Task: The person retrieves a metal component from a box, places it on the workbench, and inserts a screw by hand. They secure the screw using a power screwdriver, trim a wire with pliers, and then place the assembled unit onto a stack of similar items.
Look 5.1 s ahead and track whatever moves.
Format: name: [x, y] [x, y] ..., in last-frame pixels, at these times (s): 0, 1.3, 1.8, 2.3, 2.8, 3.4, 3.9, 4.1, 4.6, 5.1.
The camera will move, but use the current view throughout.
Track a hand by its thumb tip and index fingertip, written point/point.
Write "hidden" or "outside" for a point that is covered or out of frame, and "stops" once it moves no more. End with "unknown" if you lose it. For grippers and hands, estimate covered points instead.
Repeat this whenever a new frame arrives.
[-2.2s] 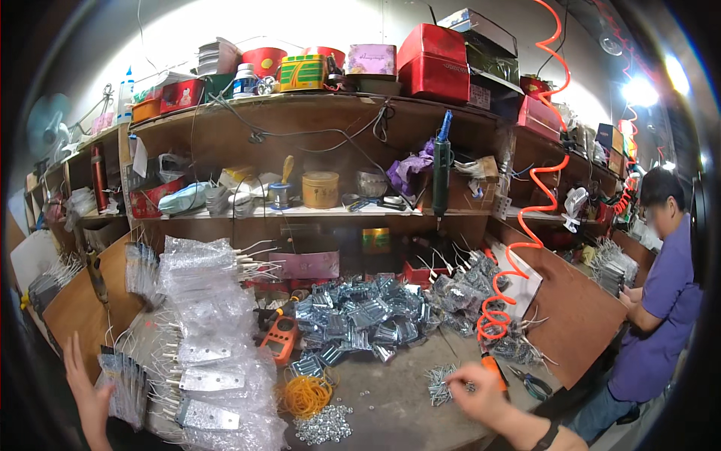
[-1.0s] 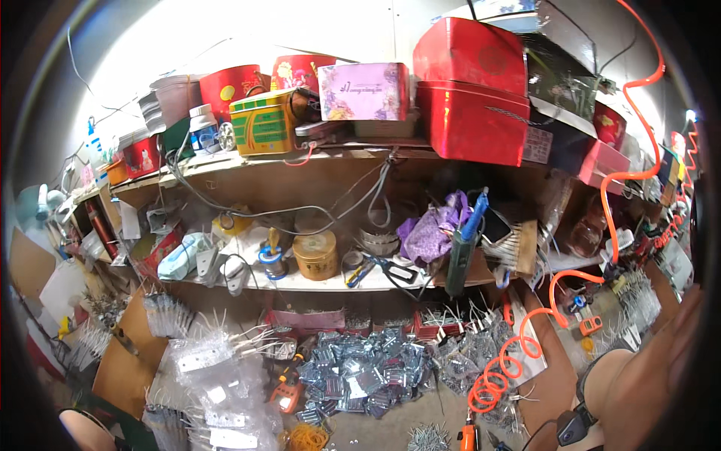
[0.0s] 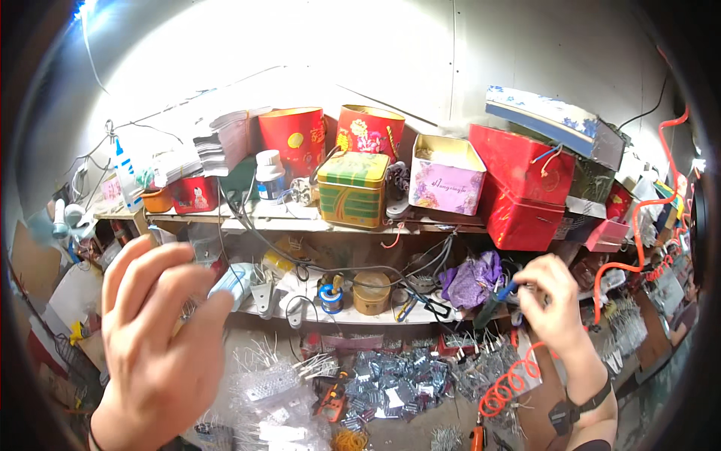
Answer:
stack of black plates with red lettering: hidden hidden hidden hidden [436, 120] [439, 121] [435, 95] [442, 93] [533, 126] [565, 121]
left hand: [205, 332]/[212, 308] [444, 130]/[449, 122] [443, 146]/[444, 146] [441, 145]/[438, 143] [436, 118]/[433, 111] [442, 115]/[436, 108] [428, 75]/[425, 73] [433, 65]/[436, 65] [537, 91]/[522, 88] [579, 141]/[540, 108]
right hand: [522, 290]/[521, 280] [530, 182]/[540, 152] [528, 184]/[539, 150] stops

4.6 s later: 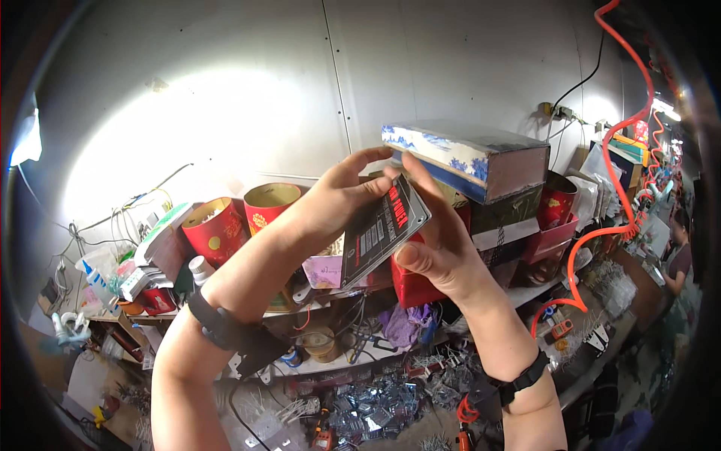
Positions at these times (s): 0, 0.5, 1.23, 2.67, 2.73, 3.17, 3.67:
stack of black plates with red lettering: [381, 231] [416, 218] [426, 227] [409, 239] [401, 233] [307, 152] [324, 154]
single dark glossy plate: hidden hidden hidden [440, 229] [468, 211] [661, 235] [628, 347]
left hand: [391, 178]/[393, 157] [400, 276]/[405, 187] [408, 283]/[416, 195] [394, 284]/[424, 187] [374, 272]/[404, 183] [288, 148]/[314, 147] [312, 154]/[313, 154]
right hand: [399, 284]/[400, 167] [419, 252]/[422, 180] [431, 247]/[436, 186] [462, 249]/[468, 235] [520, 204]/[520, 195] unknown

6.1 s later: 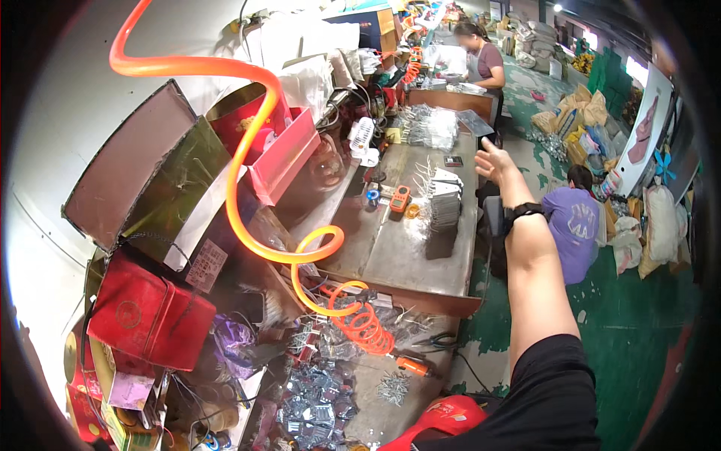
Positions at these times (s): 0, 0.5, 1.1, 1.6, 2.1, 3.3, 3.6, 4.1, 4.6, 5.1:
bubble-wrapped heating element with white wires: hidden hidden hidden hidden outside outside [379, 443] outside outside [402, 443]
right hand: [483, 143]/[480, 150] [506, 263]/[504, 266] [512, 300]/[511, 300] [495, 346]/[494, 345] [439, 407]/[441, 410] outside [397, 438]/[386, 431] [404, 445]/[395, 441] [321, 410]/[312, 406] [330, 400]/[321, 398]

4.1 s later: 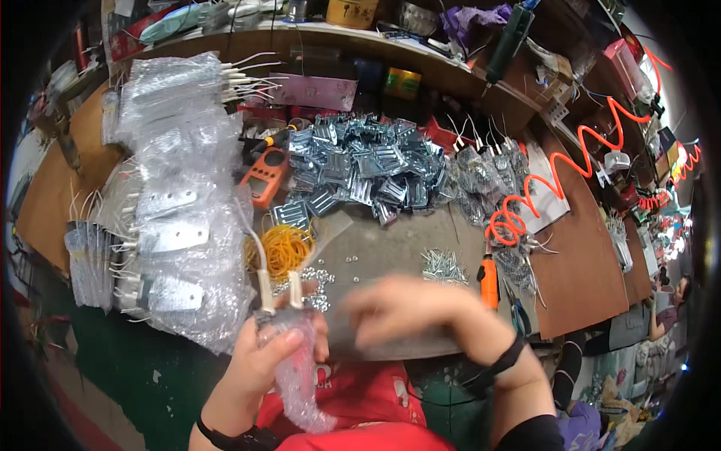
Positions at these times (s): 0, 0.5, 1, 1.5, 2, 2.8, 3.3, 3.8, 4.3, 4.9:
bubble-wrapped heating element with white wires: [293, 355] [347, 393] [362, 320] [385, 329] [359, 340] [395, 326] [358, 326] [364, 311] [368, 339] [373, 338]
ribbed metal bracket: hidden hidden hidden [385, 302] [368, 307] [386, 295] [356, 289] [365, 283] [372, 291] [364, 291]
left hand: [303, 332]/[308, 285] [352, 385]/[366, 368] [363, 294]/[371, 283] [382, 319]/[382, 314] [349, 299]/[367, 304] [375, 296]/[392, 314] [345, 286]/[363, 302] [356, 281]/[373, 306] [353, 293]/[373, 302] [356, 298]/[368, 303]
right hand: [363, 326]/[357, 308] [374, 166]/[380, 149] [403, 175]/[403, 160] [405, 300]/[412, 293] [398, 305]/[404, 293] [435, 309]/[430, 300] [407, 302]/[407, 296] [405, 294]/[407, 289] [421, 317]/[417, 308] [403, 320]/[398, 313]

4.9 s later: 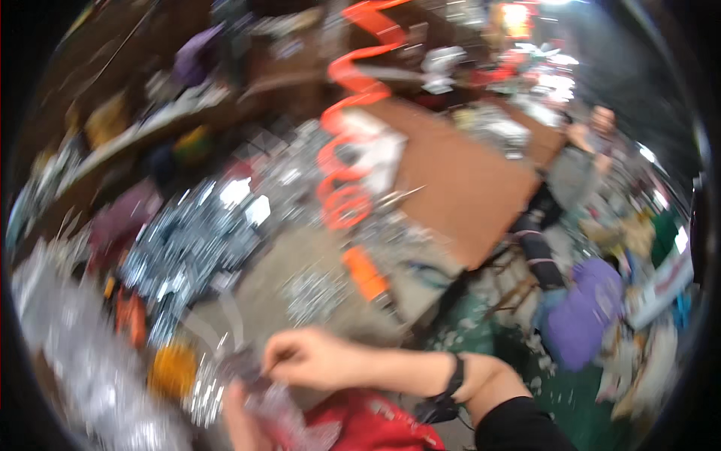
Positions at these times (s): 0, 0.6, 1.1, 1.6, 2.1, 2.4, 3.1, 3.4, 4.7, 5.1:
bubble-wrapped heating element with white wires: [268, 404] [280, 407] [297, 389] [279, 385] [284, 364] [263, 346] [306, 369] [298, 380] stops
ribbed metal bracket: [240, 365] [255, 364] [268, 342] [249, 347] [260, 344] [267, 342] [283, 337] [273, 344] [281, 340] [280, 342]
ribbed metal bracket: hidden hidden hidden hidden hidden hidden [302, 383] [282, 395] [289, 395] [283, 404]
left hand: [233, 377]/[256, 371] [261, 378]/[271, 364] [290, 381]/[282, 348] [271, 369]/[272, 353] [214, 300]/[209, 283] [202, 259]/[207, 248] [287, 391]/[280, 381] [281, 389]/[276, 383] [283, 389]/[282, 383] [262, 398]/[265, 389]
right hand: [278, 374]/[272, 369] [278, 362]/[275, 355] [276, 360]/[270, 359] [285, 395]/[260, 350] [283, 391]/[280, 341] [276, 394]/[272, 348] [312, 380]/[295, 336] [302, 387]/[292, 342] [298, 381]/[294, 337] [301, 383]/[297, 340]

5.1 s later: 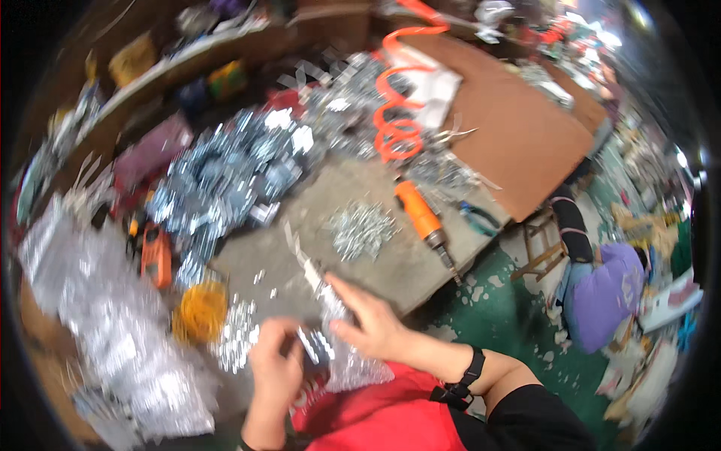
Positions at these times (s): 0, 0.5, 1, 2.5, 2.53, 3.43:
bubble-wrapped heating element with white wires: [337, 321] [342, 310] [338, 308] [328, 329] [330, 331] [325, 346]
ribbed metal bracket: [317, 277] [320, 269] [317, 270] [309, 291] [310, 292] [299, 311]
ribbed metal bracket: [314, 346] [305, 283] [310, 278] [303, 295] [304, 296] [291, 314]
left hand: [292, 340]/[296, 329] [283, 283]/[277, 283] [294, 274]/[287, 269] [329, 326]/[310, 301] [327, 331]/[308, 306] [315, 347]/[296, 325]
right hand: [335, 324]/[336, 276] [339, 314]/[333, 268] [337, 318]/[329, 269] [330, 348]/[324, 290] [330, 350]/[325, 291] [412, 234]/[424, 191]

